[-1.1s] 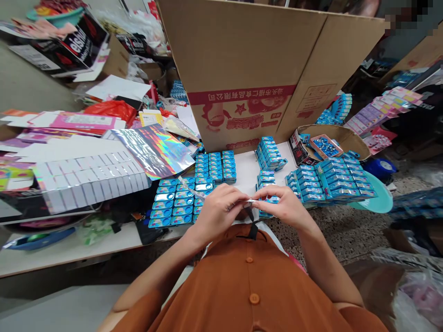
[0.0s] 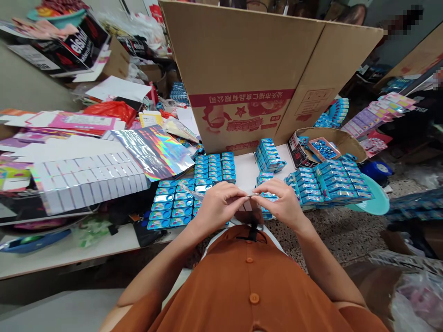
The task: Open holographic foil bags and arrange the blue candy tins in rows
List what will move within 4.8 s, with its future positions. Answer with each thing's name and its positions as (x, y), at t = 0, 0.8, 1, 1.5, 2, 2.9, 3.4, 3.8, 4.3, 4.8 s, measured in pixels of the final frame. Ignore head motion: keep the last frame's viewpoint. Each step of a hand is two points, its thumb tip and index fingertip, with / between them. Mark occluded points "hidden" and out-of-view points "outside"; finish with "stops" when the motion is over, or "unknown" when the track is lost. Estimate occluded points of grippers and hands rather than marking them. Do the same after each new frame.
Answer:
holographic sticker sheet: (242, 205) (242, 206) (242, 204) (243, 206) (243, 209) (247, 213) (248, 211) (247, 211) (248, 211) (248, 206)
left hand: (248, 199)/(248, 200) (248, 199)/(249, 203) (246, 197)/(248, 200) (249, 198)/(253, 194) (248, 201)/(251, 199) (254, 207)/(258, 207) (255, 205)/(260, 200) (251, 204)/(256, 205) (253, 204)/(259, 199) (255, 204)/(257, 204)
right hand: (254, 197)/(252, 195) (255, 202)/(256, 198) (256, 203)/(255, 206) (256, 200)/(250, 201) (255, 203)/(248, 201) (263, 198)/(263, 214) (263, 197)/(262, 213) (261, 196)/(262, 213) (262, 195)/(266, 212) (266, 193)/(266, 209)

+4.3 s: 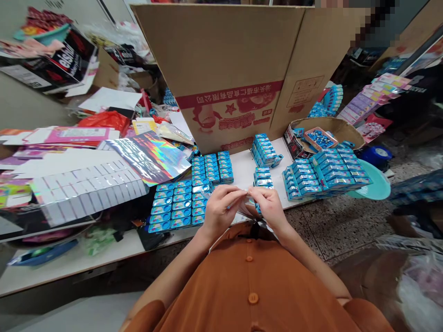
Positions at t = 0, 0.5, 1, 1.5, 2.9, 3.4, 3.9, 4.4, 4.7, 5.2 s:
holographic sticker sheet: (244, 207) (243, 201) (233, 191) (187, 155) (174, 209) stops
small holographic sticker strip: hidden hidden hidden hidden (203, 195) (218, 194) (242, 176) (261, 150) (268, 135) (266, 132)
left hand: (242, 198)/(247, 193) (245, 198)/(247, 198) (237, 214)/(242, 215) (114, 287)/(107, 295) (201, 204)/(207, 202) (214, 198)/(217, 196) (238, 182)/(238, 175) (255, 152)/(255, 154) (264, 136)/(263, 136) (263, 130)/(262, 131)
right hand: (250, 189)/(256, 204) (254, 186)/(256, 202) (255, 177)/(262, 192) (177, 120)/(172, 139) (207, 201)/(207, 198) (218, 198)/(223, 200) (247, 173)/(248, 175) (269, 145)/(269, 147) (275, 131)/(274, 134) (271, 128)/(271, 130)

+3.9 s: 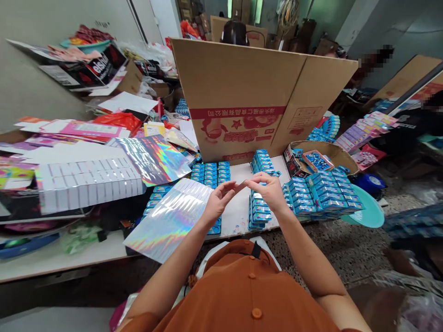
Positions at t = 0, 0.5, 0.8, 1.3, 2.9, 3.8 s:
small holographic sticker strip: (241, 184) (261, 164) (269, 152) (267, 149) (263, 152) (261, 153)
left hand: (236, 190)/(237, 184) (255, 165)/(255, 167) (265, 152)/(264, 152) (264, 147)/(264, 148) (260, 149)/(261, 150) (257, 151)/(254, 151)
right hand: (246, 182)/(247, 185) (268, 160)/(268, 162) (275, 149)/(274, 151) (272, 146)/(272, 147) (265, 151)/(265, 153) (267, 156)/(267, 156)

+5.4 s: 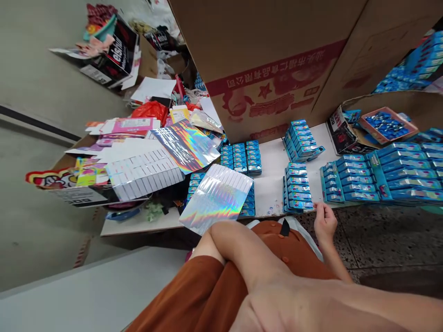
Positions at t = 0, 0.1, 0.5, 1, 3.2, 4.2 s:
row of blue candy tins: (302, 139) (302, 139) (302, 139) (302, 139) (312, 125) (384, 166)
right hand: (320, 206)/(314, 205) (322, 210)/(316, 208) (328, 220)/(320, 217) (331, 227)/(324, 223) (317, 144)/(322, 142) (402, 194)/(391, 193)

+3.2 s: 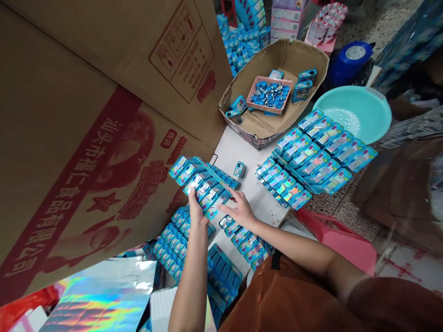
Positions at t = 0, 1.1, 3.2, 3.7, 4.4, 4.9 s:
row of blue candy tins: (199, 185) (291, 182) hidden hidden hidden hidden
row of blue candy tins: (223, 177) (223, 177) (217, 179) (221, 175) (236, 208) (251, 240)
left hand: (197, 186)/(206, 180) (295, 188)/(277, 182) (210, 185)/(208, 188) (218, 169)/(204, 165) (232, 200)/(221, 192) (247, 226)/(230, 221)
right hand: (220, 207)/(228, 187) (323, 209)/(316, 196) (294, 218)/(292, 220) unknown

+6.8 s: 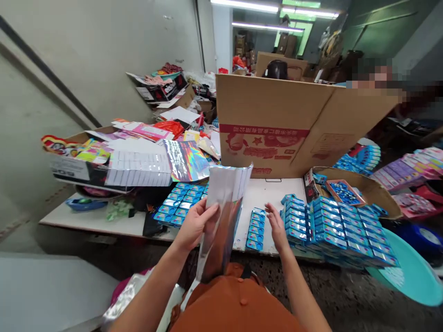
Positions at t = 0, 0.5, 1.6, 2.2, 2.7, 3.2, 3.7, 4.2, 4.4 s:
holographic sticker sheet: (223, 219) (236, 208) (258, 202) (256, 225) (257, 233) (258, 238) (226, 220) (205, 187) (211, 189)
small holographic sticker strip: hidden hidden hidden hidden hidden hidden (252, 212) (268, 233) (260, 238)
left hand: (216, 206)/(216, 201) (217, 202)/(212, 196) (224, 207)/(228, 200) (235, 199)/(235, 202) (237, 205)/(240, 217) (240, 211)/(243, 223) (197, 188)/(202, 197) (208, 199)/(203, 194) (252, 237)/(251, 235)
right hand: (266, 212)/(264, 203) (276, 202)/(274, 202) (295, 209)/(291, 208) (277, 196)/(279, 184) (242, 206)/(237, 199) (248, 212)/(243, 209) (260, 212)/(260, 214) (275, 233)/(275, 236) (272, 240)/(272, 243)

